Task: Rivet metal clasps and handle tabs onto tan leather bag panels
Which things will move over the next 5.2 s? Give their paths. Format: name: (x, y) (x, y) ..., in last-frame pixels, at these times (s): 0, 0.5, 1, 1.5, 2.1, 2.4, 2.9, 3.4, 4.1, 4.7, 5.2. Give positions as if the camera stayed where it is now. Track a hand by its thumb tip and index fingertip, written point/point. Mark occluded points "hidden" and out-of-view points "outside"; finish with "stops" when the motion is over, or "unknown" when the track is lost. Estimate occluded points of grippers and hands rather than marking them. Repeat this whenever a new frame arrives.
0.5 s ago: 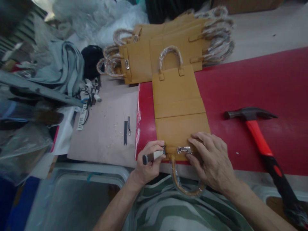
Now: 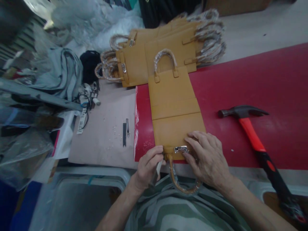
red and black claw hammer: (260, 149) (260, 149) (260, 149) (260, 149) (260, 149) (260, 149) (260, 149) (260, 149) (260, 149) (259, 151) outside
tan leather bag panel with handles: (176, 116) (177, 116) (177, 132) (178, 132) (177, 131) (176, 129) (165, 117) (164, 118) stops
two-pronged metal punch: (158, 170) (172, 143) (169, 155) (176, 149) (173, 147) (175, 147) (175, 126) (171, 126) (178, 132) (186, 138) (188, 137)
left hand: (159, 158)/(160, 155) (185, 150)/(184, 148) (183, 165)/(181, 160) (193, 162)/(190, 155) (190, 159)/(187, 153) (191, 161)/(190, 155) (182, 137)/(184, 132) (180, 137)/(182, 134) (183, 143)/(185, 141) (187, 148)/(189, 148) (188, 148)/(191, 149)
right hand: (185, 151)/(184, 140) (204, 161)/(208, 151) (204, 184)/(199, 177) (201, 178)/(194, 171) (199, 179)/(194, 174) (198, 177)/(194, 174) (187, 155)/(188, 155) (187, 157)/(188, 156) (190, 160)/(188, 160) (262, 157)/(266, 151) outside

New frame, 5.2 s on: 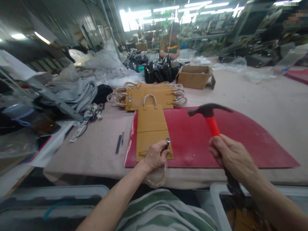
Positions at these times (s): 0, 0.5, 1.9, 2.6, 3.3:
red and black claw hammer: (219, 144) (224, 149) (208, 151) stops
two-pronged metal punch: (167, 143) (168, 144) (111, 133) (110, 135) (110, 135)
left hand: (167, 150)/(169, 150) (168, 151)/(169, 151) (114, 137)/(111, 142) (122, 143)/(123, 141) (144, 156)/(147, 157)
right hand: (210, 137)/(213, 149) (216, 145)/(223, 153) (171, 155)/(169, 150) (170, 154)/(170, 149) (167, 154)/(161, 152)

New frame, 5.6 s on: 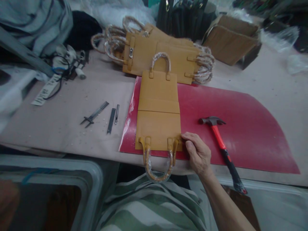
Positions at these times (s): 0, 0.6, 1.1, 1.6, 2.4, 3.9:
flat dark metal chisel punch: (111, 121) (111, 121) (111, 121) (112, 118) (104, 119) (151, 135)

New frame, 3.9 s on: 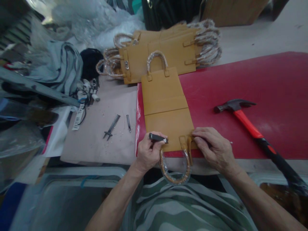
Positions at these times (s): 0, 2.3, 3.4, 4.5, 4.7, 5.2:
red and black claw hammer: (259, 137) hidden (202, 133) (201, 134) (202, 134) (303, 157)
flat dark metal chisel punch: (158, 138) (163, 143) (166, 141) (177, 140) (180, 141) (173, 146)
left hand: (162, 140)/(161, 137) (167, 141)/(170, 140) (166, 142)/(168, 140) (171, 141)/(174, 139) stops

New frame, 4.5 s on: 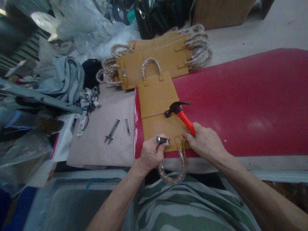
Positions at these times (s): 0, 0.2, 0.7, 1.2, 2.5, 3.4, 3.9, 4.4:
red and black claw hammer: (194, 134) (195, 134) (246, 138) (220, 154) (193, 135) stops
flat dark metal chisel punch: (163, 141) (165, 138) (166, 136) (166, 138) (122, 124) (117, 136) stops
thin round metal hole punch: (128, 127) (128, 127) (128, 127) (128, 127) (128, 127) (127, 126) (157, 136) (160, 136)
left hand: (165, 142)/(168, 140) (166, 141)/(169, 139) (167, 141)/(169, 140) (168, 142)/(170, 140) (126, 127)/(127, 127) (131, 123)/(128, 127) (159, 134)/(158, 135) (159, 135)/(161, 136)
right hand: (186, 133)/(192, 132) (186, 133)/(191, 133) (217, 146)/(231, 156) (224, 162)/(240, 169) (181, 135)/(187, 137) stops

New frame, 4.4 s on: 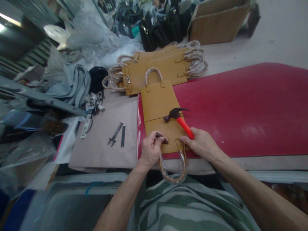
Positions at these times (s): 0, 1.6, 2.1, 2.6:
red and black claw hammer: (193, 137) hidden hidden (251, 125)

